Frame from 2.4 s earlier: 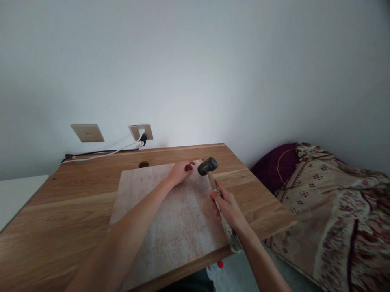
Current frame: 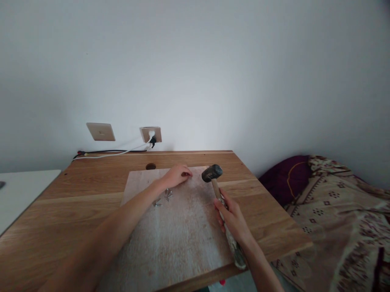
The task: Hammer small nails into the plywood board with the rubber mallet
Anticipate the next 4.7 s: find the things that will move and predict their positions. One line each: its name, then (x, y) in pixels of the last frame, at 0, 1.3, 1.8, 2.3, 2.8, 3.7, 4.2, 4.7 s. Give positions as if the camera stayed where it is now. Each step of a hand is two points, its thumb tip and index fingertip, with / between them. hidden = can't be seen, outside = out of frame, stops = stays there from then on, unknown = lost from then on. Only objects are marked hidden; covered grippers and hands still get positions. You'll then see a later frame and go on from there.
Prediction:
black rubber mallet with white handle: (220, 200) (216, 200) (212, 199) (208, 198) (209, 200) (208, 198) (197, 195) (202, 196)
small metal nail: hidden hidden hidden hidden (176, 191) (183, 174) (179, 174) hidden
left hand: (187, 176)/(191, 178) (190, 177)/(194, 174) (187, 177)/(192, 168) (168, 195)/(171, 194) (166, 199)/(170, 198) (181, 178)/(184, 177) (174, 182)/(178, 177) (170, 181)/(175, 182)

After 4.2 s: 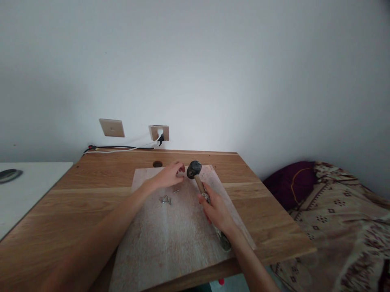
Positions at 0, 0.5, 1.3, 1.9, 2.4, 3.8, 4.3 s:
left hand: (181, 180)/(184, 175) (177, 179)/(182, 180) (180, 176)/(184, 173) (180, 177)/(185, 170) (178, 177)/(184, 167) (172, 177)/(175, 178) (174, 177)/(179, 176)

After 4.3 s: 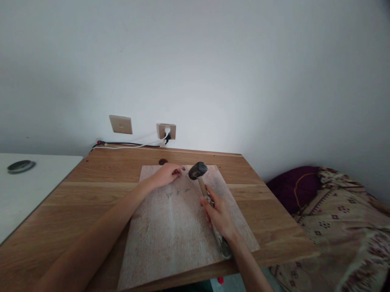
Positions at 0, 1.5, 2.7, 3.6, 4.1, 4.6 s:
black rubber mallet with white handle: (206, 196) (210, 193) (202, 194) (194, 192) (190, 193) (204, 191)
small metal nail: hidden (181, 169) (176, 172) (175, 171) (174, 173) (173, 174)
left hand: (180, 175)/(184, 174) (178, 174)/(181, 175) (173, 176)/(175, 176) (173, 176)/(177, 172) (164, 178)/(166, 175) (181, 195)/(184, 196)
right hand: (201, 197)/(199, 188) (204, 192)/(204, 183) (196, 194)/(195, 183) (187, 193)/(187, 181) (186, 195)/(184, 183) (198, 191)/(199, 181)

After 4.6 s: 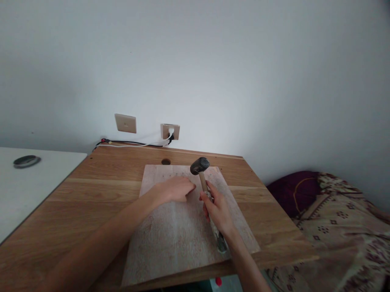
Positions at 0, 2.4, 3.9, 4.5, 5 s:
black rubber mallet with white handle: (207, 192) (196, 194) (189, 195) (181, 193) (193, 202)
small metal nail: (186, 195) (164, 171) stops
right hand: (201, 191)/(201, 182) (190, 194)/(192, 182) (182, 196)/(182, 184) (175, 196)/(173, 182) (188, 201)/(189, 188)

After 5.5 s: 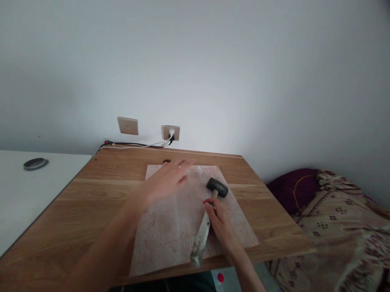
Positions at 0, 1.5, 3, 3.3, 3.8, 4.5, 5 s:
black rubber mallet with white handle: (209, 213) (251, 210) (251, 210) (192, 207) (206, 210) stops
square plywood board: (188, 213) (232, 206) (179, 205) stops
left hand: (185, 175)/(192, 165) (216, 238)/(213, 221) (132, 229)/(137, 220) (155, 219)/(156, 202) (157, 224)/(159, 205) (158, 169)/(163, 172) (161, 160)/(160, 160)
right hand: (206, 203)/(204, 204) (294, 241)/(279, 230) (207, 253)/(198, 261) (197, 211)/(185, 206) (217, 213)/(199, 208) (203, 169)/(200, 172) (196, 170)/(194, 173)

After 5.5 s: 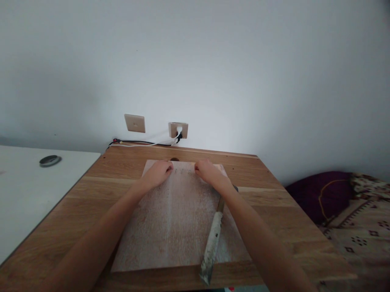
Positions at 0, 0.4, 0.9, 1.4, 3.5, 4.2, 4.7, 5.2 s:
black rubber mallet with white handle: (219, 213) (219, 213) (219, 213) (219, 213) (219, 213) (219, 213) (239, 232) (250, 226)
square plywood board: (184, 210) (184, 210) (184, 210) (184, 210) (129, 198) (184, 223) (186, 228) (186, 228)
left hand: (171, 171)/(171, 174) (173, 155)/(168, 162) (176, 171)/(177, 173) (183, 160)/(181, 163) (56, 234)/(82, 219) (132, 247)/(142, 235) (186, 205)/(193, 205) (201, 193)/(205, 195)
right hand: (198, 169)/(196, 172) (191, 170)/(188, 171) (184, 169)/(180, 171) (186, 160)/(178, 161) (178, 239)/(172, 221) (242, 248)/(239, 229) (237, 244)/(233, 222) (249, 240)/(245, 221)

